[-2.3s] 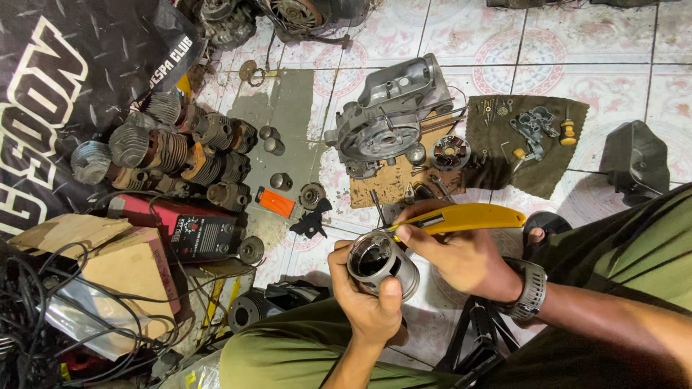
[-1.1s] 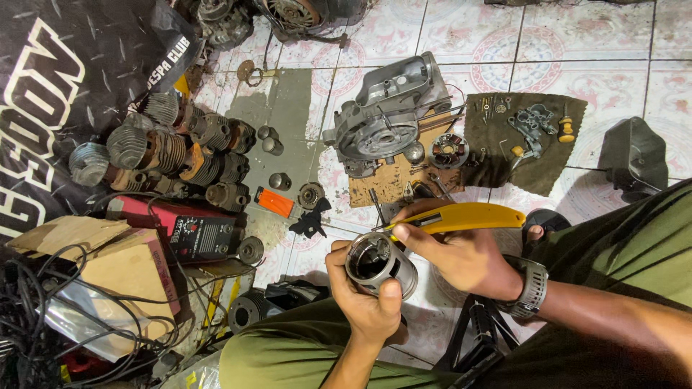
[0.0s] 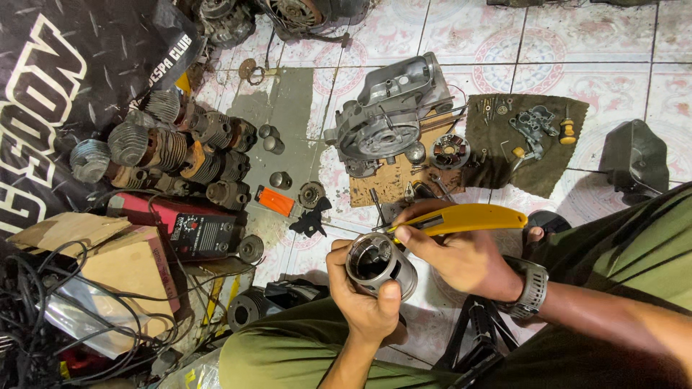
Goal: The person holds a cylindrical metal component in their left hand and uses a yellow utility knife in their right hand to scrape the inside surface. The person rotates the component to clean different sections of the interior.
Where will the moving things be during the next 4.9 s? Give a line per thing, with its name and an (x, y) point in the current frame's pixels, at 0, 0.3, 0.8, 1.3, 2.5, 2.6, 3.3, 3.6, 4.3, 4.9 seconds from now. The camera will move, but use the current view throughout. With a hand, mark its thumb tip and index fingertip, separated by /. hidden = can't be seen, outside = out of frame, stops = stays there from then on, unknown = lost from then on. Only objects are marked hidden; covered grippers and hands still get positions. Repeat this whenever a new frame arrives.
left hand: (392, 287)/(366, 254) (392, 293)/(365, 254) (394, 293)/(364, 251) (395, 294)/(366, 250) (396, 301)/(370, 251) (395, 301)/(369, 251) (392, 297)/(368, 251) (389, 287)/(367, 256) stops

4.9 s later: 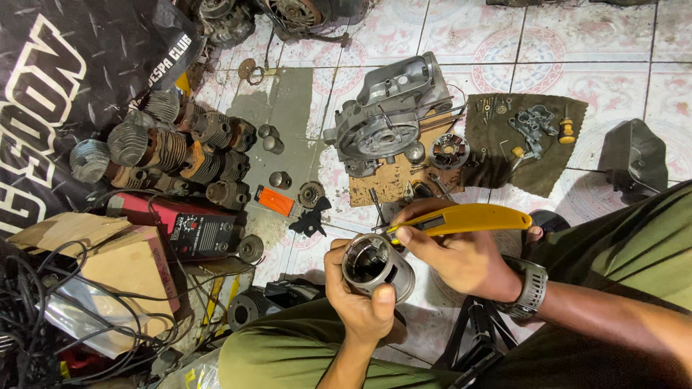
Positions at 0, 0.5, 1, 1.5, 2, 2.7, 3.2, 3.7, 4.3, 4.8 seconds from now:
yellow utility knife: (458, 218) (458, 219) (460, 218) (458, 220) (469, 218) (473, 222) (473, 221) (471, 215) (470, 216) (471, 221)
left hand: (386, 289)/(362, 255) (392, 294)/(365, 253) (388, 295)/(363, 253) (383, 293)/(362, 254) (392, 302)/(361, 245) (395, 300)/(366, 245) stops
right hand: (402, 232)/(400, 224) (400, 235)/(400, 224) (405, 232)/(401, 220) (405, 229)/(400, 220) (405, 235)/(406, 220) (413, 245)/(405, 231) (411, 244)/(410, 230) (405, 238)/(410, 229) stops

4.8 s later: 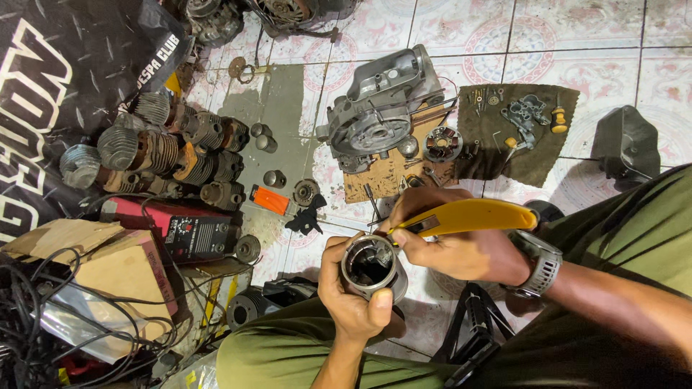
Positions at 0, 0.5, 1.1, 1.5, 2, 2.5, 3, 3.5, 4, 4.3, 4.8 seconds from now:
cylindrical metal piston: (373, 269) (372, 265) (367, 263) (366, 261) (367, 263) (366, 262) (365, 258) (370, 256) (370, 256) (376, 258) (378, 258)
yellow utility knife: (461, 215) (452, 205) (443, 215) (442, 208) (441, 215) (448, 209) (451, 235) (449, 231) (459, 206) (454, 208) (457, 204)
left hand: (386, 294)/(361, 244) (377, 283)/(363, 249) (373, 278)/(357, 252) (373, 278)/(356, 251) (373, 275)/(357, 254) (373, 278)/(355, 255) (380, 270)/(354, 234) (387, 268)/(353, 227) (382, 270)/(348, 229) (389, 273)/(356, 232) (389, 275)/(360, 232)
right hand: (392, 235)/(397, 229) (405, 231)/(399, 210) (413, 235)/(385, 220) (406, 213)/(406, 205) (393, 221)/(389, 217) (400, 215)/(397, 211) (389, 244)/(384, 221) (389, 240)/(392, 221) (399, 230)/(401, 213) (396, 225)/(397, 207) (397, 230)/(402, 217)

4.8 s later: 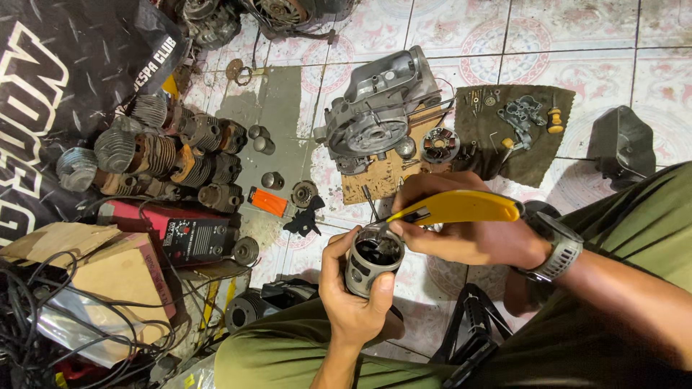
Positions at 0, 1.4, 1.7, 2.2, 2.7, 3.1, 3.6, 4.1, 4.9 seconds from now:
cylindrical metal piston: (374, 260) (381, 267) (384, 269) (385, 270) (383, 268) (373, 266) (383, 267) (383, 269) (385, 272)
yellow utility knife: (451, 205) (455, 203) (455, 203) (455, 201) (453, 203) (462, 199) (455, 200) (458, 196) (457, 184)
left hand: (385, 277)/(356, 234) (390, 283)/(364, 241) (391, 286)/(369, 243) (389, 284)/(376, 248) (386, 284)/(375, 249) (372, 279)/(365, 234) (387, 282)/(366, 244) (384, 284)/(367, 242) (387, 299)/(369, 248)

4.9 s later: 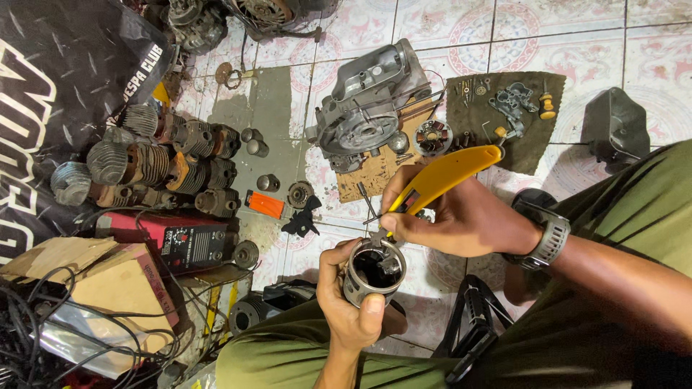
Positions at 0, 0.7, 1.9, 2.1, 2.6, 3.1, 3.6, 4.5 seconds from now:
cylindrical metal piston: (374, 271) (366, 269) (353, 255) (352, 256) (354, 264) (355, 267) (335, 264) (329, 278)
yellow utility knife: (439, 179) (456, 174) (437, 196) (436, 195) (428, 194) (430, 190) (421, 226) (416, 253)
left hand: (376, 299)/(358, 248) (358, 288)/(361, 244) (376, 272)/(333, 235) (377, 271)/(331, 237) (386, 272)/(353, 233) (391, 285)/(341, 248) (361, 279)/(313, 236) (367, 274)/(315, 253)
right hand: (385, 225)/(386, 214) (397, 215)/(393, 199) (384, 224)/(385, 191) (381, 219)/(386, 206) (381, 221)/(382, 210) (383, 222)/(382, 202) (376, 256)/(370, 231) (370, 275)/(357, 253)

